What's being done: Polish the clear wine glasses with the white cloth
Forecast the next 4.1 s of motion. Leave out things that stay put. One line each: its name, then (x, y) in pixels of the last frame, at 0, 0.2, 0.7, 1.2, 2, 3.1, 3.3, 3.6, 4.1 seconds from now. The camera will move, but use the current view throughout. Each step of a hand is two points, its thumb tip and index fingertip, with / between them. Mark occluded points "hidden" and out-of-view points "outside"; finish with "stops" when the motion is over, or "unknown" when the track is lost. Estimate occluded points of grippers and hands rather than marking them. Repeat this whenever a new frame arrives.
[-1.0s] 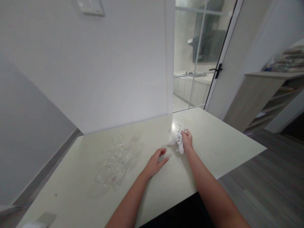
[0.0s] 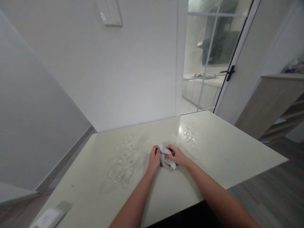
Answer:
white cloth: (166, 158) (166, 155) (168, 153) (167, 145) (174, 150) (173, 153) stops
clear wine glass: (129, 144) (129, 144) (129, 144) (129, 144) (129, 144) (152, 145) (164, 149) (165, 148) (161, 147)
left hand: (162, 149)/(163, 150) (160, 147)/(160, 149) (163, 149)/(160, 144) (165, 154)/(167, 148) (145, 147)/(138, 147) (158, 148)/(153, 141) (164, 154)/(165, 144) (162, 151)/(163, 143) (154, 146)/(152, 141)
right hand: (166, 157)/(165, 151) (168, 152)/(165, 150) (173, 144)/(172, 142) (167, 156)/(164, 156) (174, 148)/(173, 142) unknown

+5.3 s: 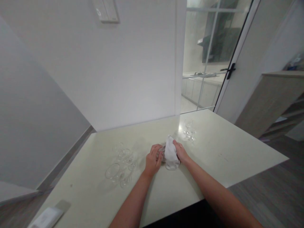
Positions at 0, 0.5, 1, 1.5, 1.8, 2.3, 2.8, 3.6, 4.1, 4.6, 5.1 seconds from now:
white cloth: (171, 153) (171, 154) (166, 149) (170, 152) (172, 154) (171, 158) (169, 158) (169, 157) (171, 157) stops
clear wine glass: (163, 151) (163, 152) (161, 150) (163, 151) (165, 148) (167, 154) (167, 154) (166, 153) (168, 153) stops
left hand: (162, 152)/(162, 146) (162, 153)/(161, 145) (153, 144)/(156, 149) (159, 148)/(160, 150) (155, 147)/(157, 149) (155, 148)/(157, 151) (154, 146)/(156, 150) (156, 145)/(156, 149) (158, 146)/(159, 149) stops
right hand: (173, 141)/(169, 145) (172, 141)/(170, 143) (165, 156)/(168, 141) (171, 143)/(170, 142) (174, 139)/(171, 141) (167, 155)/(166, 153) (166, 155)/(166, 154) (166, 156)/(166, 155) (168, 155)/(170, 154) stops

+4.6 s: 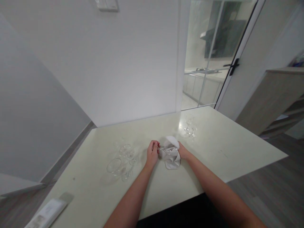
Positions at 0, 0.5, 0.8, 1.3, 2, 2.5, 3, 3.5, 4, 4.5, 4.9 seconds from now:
white cloth: (171, 153) (172, 153) (171, 154) (170, 154) (173, 144) (170, 148) (169, 149) (169, 150) (169, 155) stops
clear wine glass: (168, 149) (169, 150) (167, 150) (167, 149) (171, 140) (162, 145) stops
left hand: (158, 142)/(160, 146) (158, 143)/(160, 146) (157, 141)/(159, 145) (157, 141)/(159, 145) (168, 149)/(169, 146) (162, 146)/(158, 141) (162, 145)/(157, 138) (163, 147)/(158, 137) (162, 146)/(159, 136) (164, 147)/(160, 139) (164, 146)/(161, 139)
right hand: (169, 150)/(169, 151) (168, 151)/(170, 149) (167, 152)/(166, 150) (167, 150)/(166, 149) (172, 142)/(172, 139) (166, 153)/(165, 143) (165, 153)/(163, 143) (165, 152)/(163, 143) (164, 155)/(162, 147) stops

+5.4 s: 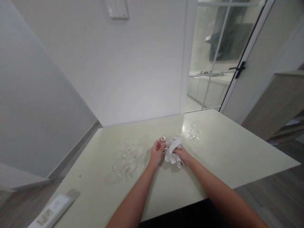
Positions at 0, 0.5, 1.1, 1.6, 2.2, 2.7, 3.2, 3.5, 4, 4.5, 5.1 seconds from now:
white cloth: (174, 153) (173, 151) (171, 151) (171, 147) (169, 153) (170, 156) (174, 148) (170, 157) stops
clear wine glass: (164, 142) (159, 140) (157, 141) stops
left hand: (165, 144)/(163, 139) (159, 142)/(153, 135) (155, 141)/(151, 136) (153, 140)/(150, 136) (155, 141)/(151, 136) (158, 142)/(149, 135) stops
right hand: (170, 149)/(169, 146) (173, 143)/(173, 142) (170, 146)/(168, 145) (170, 149)/(168, 146) (169, 152)/(166, 149) (168, 154)/(165, 149) (172, 150)/(169, 146) (167, 154)/(167, 155) (169, 152)/(169, 150) stops

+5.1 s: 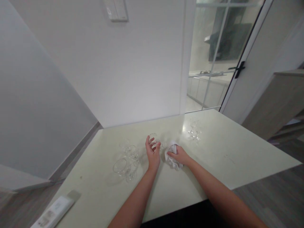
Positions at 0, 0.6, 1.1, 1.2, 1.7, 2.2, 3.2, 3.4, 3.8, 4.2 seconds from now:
white cloth: (172, 156) (172, 157) (172, 159) (172, 159) (174, 159) (176, 162) (180, 151) (181, 148) (182, 149) (186, 150)
clear wine glass: (156, 142) (156, 142) (156, 142) (156, 142) (157, 141) (161, 144) (183, 137) (184, 136) (186, 136) (188, 136)
left hand: (159, 143)/(149, 136) (160, 143)/(149, 136) (160, 143)/(149, 136) (160, 143)/(149, 136) (161, 144)/(150, 136) (165, 146)/(155, 137) (174, 154)/(171, 141) (178, 160)/(179, 149) (180, 163)/(181, 155) (181, 165)/(181, 158)
right hand: (168, 152)/(169, 153) (168, 155)/(169, 156) (168, 154)/(168, 156) (168, 154)/(170, 157) (168, 150)/(169, 152) (168, 154)/(168, 141) (176, 141)/(175, 138) (179, 140)/(178, 137) (180, 140)/(179, 140) (184, 141)/(184, 142)

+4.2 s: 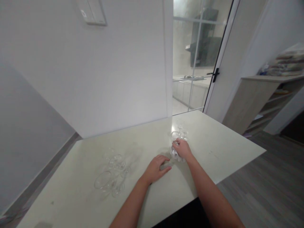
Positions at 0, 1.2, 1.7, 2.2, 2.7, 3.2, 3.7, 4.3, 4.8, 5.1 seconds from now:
white cloth: (175, 152) (190, 150) (190, 150) (192, 155) (157, 148) (157, 160) (157, 152) (162, 146) (161, 151) (161, 153)
clear wine glass: (176, 138) (190, 136) (190, 136) stops
left hand: (171, 168)/(171, 161) (171, 168)/(171, 162) (171, 167)/(171, 162) (171, 167)/(171, 162) (155, 149)/(156, 148) (152, 149)/(150, 145) (151, 149)/(150, 144) (168, 164)/(169, 156) (136, 149)/(127, 149) (133, 152)/(123, 152)
right hand: (173, 143)/(173, 144) (190, 140)/(191, 140) (189, 140)/(190, 140) (187, 144)/(196, 142) (159, 144)/(158, 141) (155, 154)/(155, 147) (163, 141)/(162, 143) (168, 139)/(159, 147) (170, 138)/(158, 142) (170, 138)/(158, 142)

